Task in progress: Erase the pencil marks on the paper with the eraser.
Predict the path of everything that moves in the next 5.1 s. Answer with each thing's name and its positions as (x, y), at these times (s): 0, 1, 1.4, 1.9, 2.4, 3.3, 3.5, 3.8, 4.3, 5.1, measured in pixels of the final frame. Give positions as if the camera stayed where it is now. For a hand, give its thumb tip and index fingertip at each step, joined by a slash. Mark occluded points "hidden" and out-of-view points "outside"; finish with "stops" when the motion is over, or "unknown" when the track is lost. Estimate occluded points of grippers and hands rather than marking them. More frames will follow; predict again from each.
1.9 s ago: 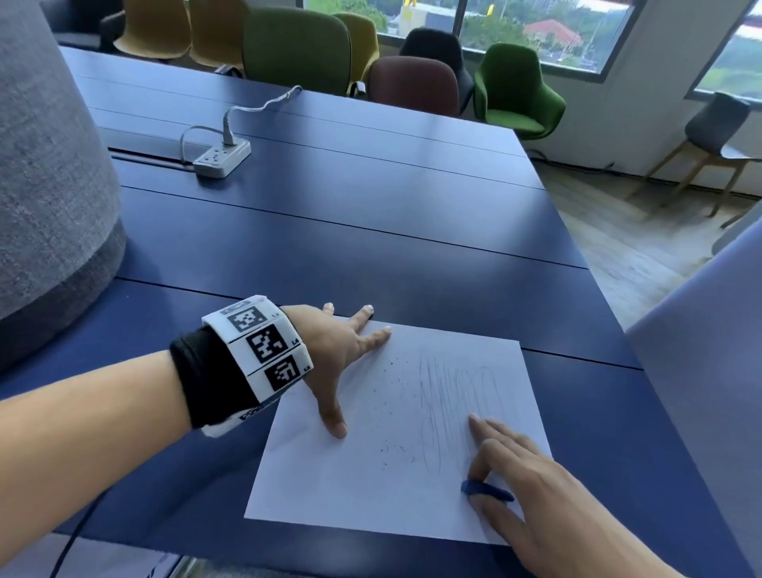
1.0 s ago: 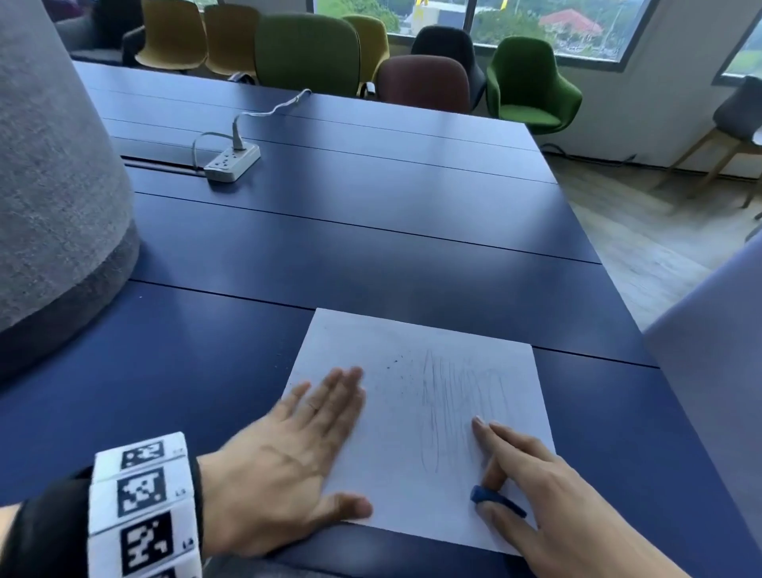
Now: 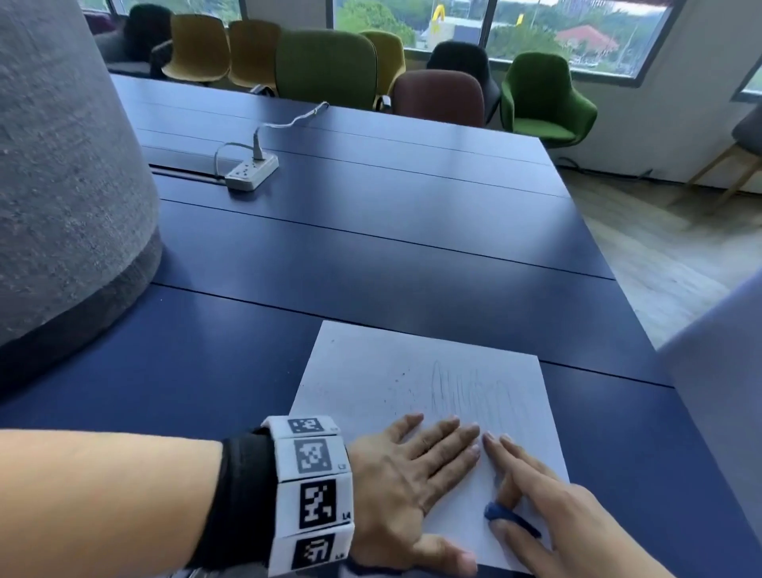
small blue eraser: (506, 515) (507, 511) (504, 510) (502, 509) (504, 506) (438, 366) (439, 351) (443, 349) (434, 382) (440, 367)
left hand: (470, 557)/(480, 440) (409, 430)/(386, 348) (420, 439)/(409, 359) (409, 495)/(407, 394) (407, 413)/(400, 334) (400, 425)/(426, 338) stops
right hand: (485, 519)/(473, 421) (483, 505)/(468, 436) (484, 504)/(473, 427) (485, 508)/(473, 432) (484, 507)/(487, 496) (439, 368)/(444, 370) (440, 355)/(446, 357) (444, 354)/(449, 353) (441, 387)/(443, 388) (443, 372)/(448, 372)

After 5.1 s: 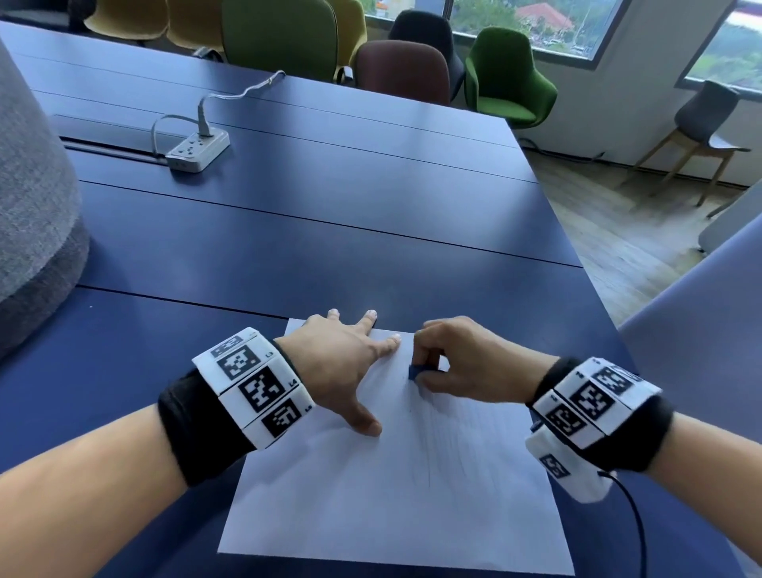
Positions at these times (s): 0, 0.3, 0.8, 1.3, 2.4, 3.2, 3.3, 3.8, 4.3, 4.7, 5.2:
small blue eraser: (418, 372) (421, 371) (425, 359) (426, 363) (424, 410) (413, 399) (411, 426) (415, 424) (422, 491) (421, 448) (424, 392)
left hand: (376, 434)/(401, 334) (375, 433)/(402, 335) (388, 464)/(399, 341) (380, 494)/(405, 356) (380, 493)/(406, 356) (380, 496)/(408, 358) (380, 493)/(408, 357) (381, 492)/(415, 360) stops
right hand: (420, 377)/(426, 376) (421, 378)/(423, 375) (428, 366)/(429, 363) (427, 366)/(434, 366) (426, 412)/(430, 411) (416, 403)/(424, 403) (417, 432)/(422, 431) (420, 431)/(427, 433) (427, 495)/(429, 493) (427, 453)/(429, 451) (427, 398)/(433, 395)

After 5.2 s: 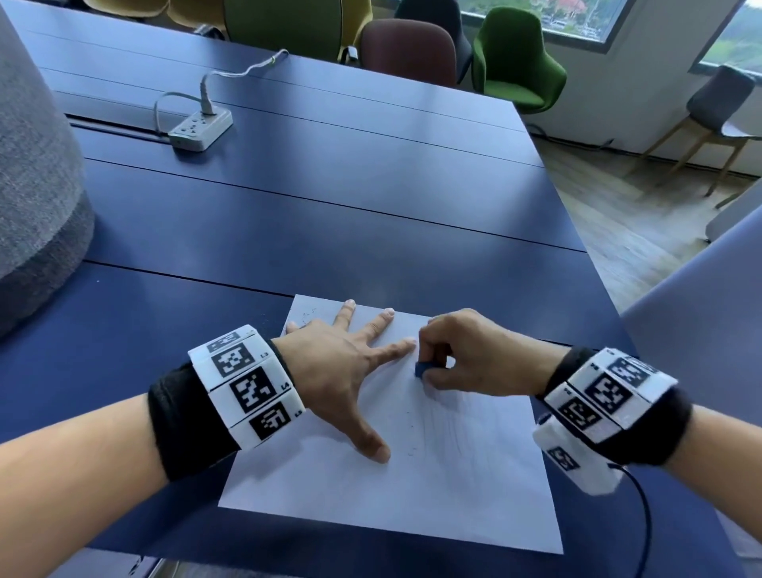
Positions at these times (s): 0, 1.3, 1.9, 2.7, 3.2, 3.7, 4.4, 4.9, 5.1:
small blue eraser: (425, 368) (422, 425) (428, 370) (434, 341) (437, 381) (432, 366) (438, 404) (440, 377) (435, 421)
right hand: (428, 374)/(434, 372) (426, 436)/(430, 435) (433, 371)/(437, 371) (437, 345)/(441, 346) (442, 386)/(443, 383) (435, 371)/(438, 370) (442, 407)/(448, 407) (443, 383)/(448, 381) (441, 422)/(445, 422)

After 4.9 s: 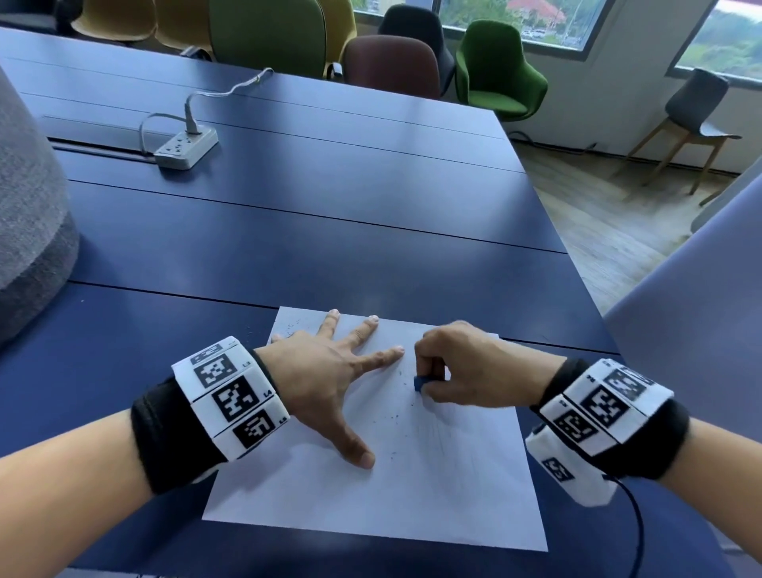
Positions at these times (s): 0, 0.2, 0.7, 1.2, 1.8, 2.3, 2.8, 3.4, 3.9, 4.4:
small blue eraser: (423, 381) (419, 426) (422, 413) (412, 451) (436, 479) (419, 367) (421, 350) (430, 414) (415, 380) (425, 344)
right hand: (426, 387)/(431, 385) (424, 427)/(429, 427) (428, 420)/(429, 420) (418, 453)/(420, 454) (444, 478)/(440, 479) (420, 371)/(427, 368) (423, 353)/(431, 353) (437, 419)/(437, 411) (420, 382)/(426, 379) (426, 349)/(434, 347)

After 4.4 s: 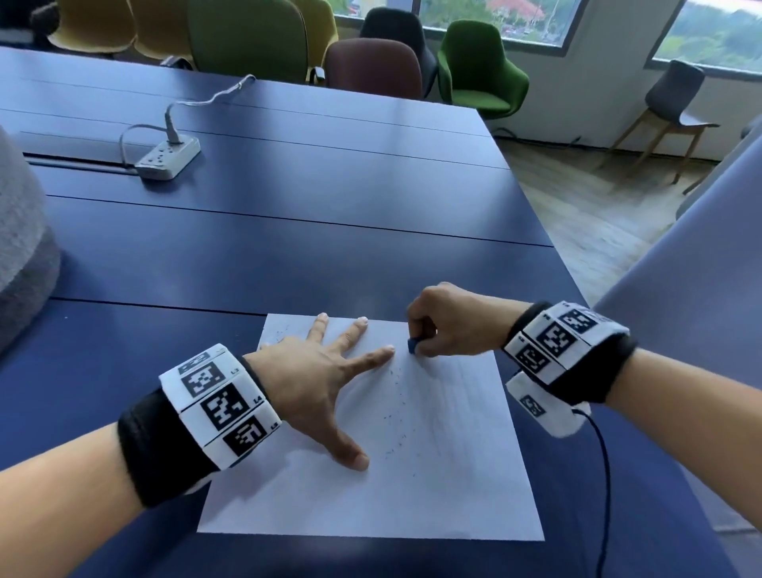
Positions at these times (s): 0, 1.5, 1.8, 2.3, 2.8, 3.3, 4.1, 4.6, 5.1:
small blue eraser: (416, 343) (430, 436) (500, 485) stops
left hand: (359, 475)/(393, 351) (360, 472)/(394, 349) (360, 470)/(391, 346) (335, 403)/(324, 327) outside/(429, 467) (465, 557)/(464, 429) (434, 443)/(439, 370) (408, 526)/(412, 422) (389, 487)/(388, 392)
right hand: (417, 348)/(425, 346) (436, 438)/(439, 441) (481, 482)/(489, 486) (484, 495)/(489, 497) (487, 497)/(487, 497) (487, 500)/(465, 461) (490, 494)/(473, 417) (493, 499)/(472, 432) (493, 497)/(473, 438)

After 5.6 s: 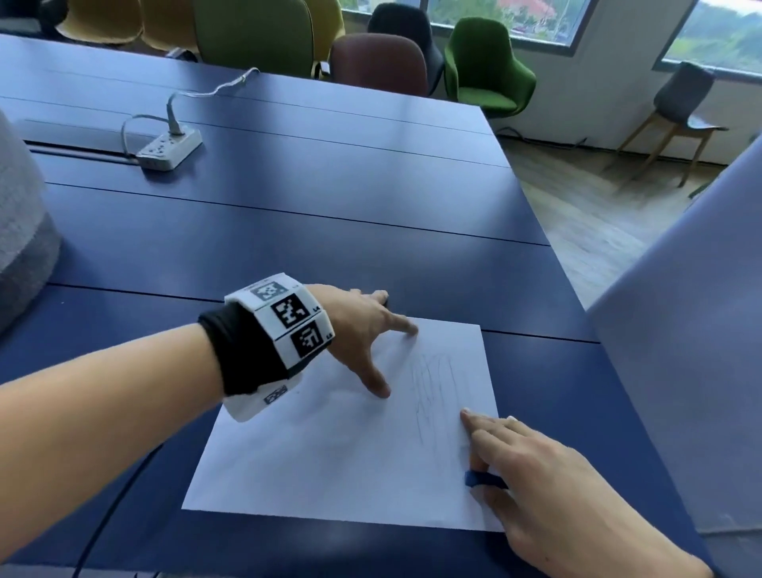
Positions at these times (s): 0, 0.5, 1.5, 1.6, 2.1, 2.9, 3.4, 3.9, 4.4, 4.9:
small blue eraser: (483, 479) (431, 330) (421, 341) (423, 336) (417, 372) (417, 377) (421, 406) (423, 437) (418, 401) (417, 389)
left hand: (390, 396)/(418, 326) (388, 403)/(429, 317) (380, 409)/(428, 319) stops
right hand: (468, 510)/(473, 479) (430, 333)/(433, 339) (421, 345)/(426, 346) (424, 340)/(429, 340) (419, 378)/(427, 376) (419, 381)/(427, 379) (425, 408)/(429, 410) (429, 437)/(430, 439) (422, 403)/(424, 404) (422, 391)/(424, 385)

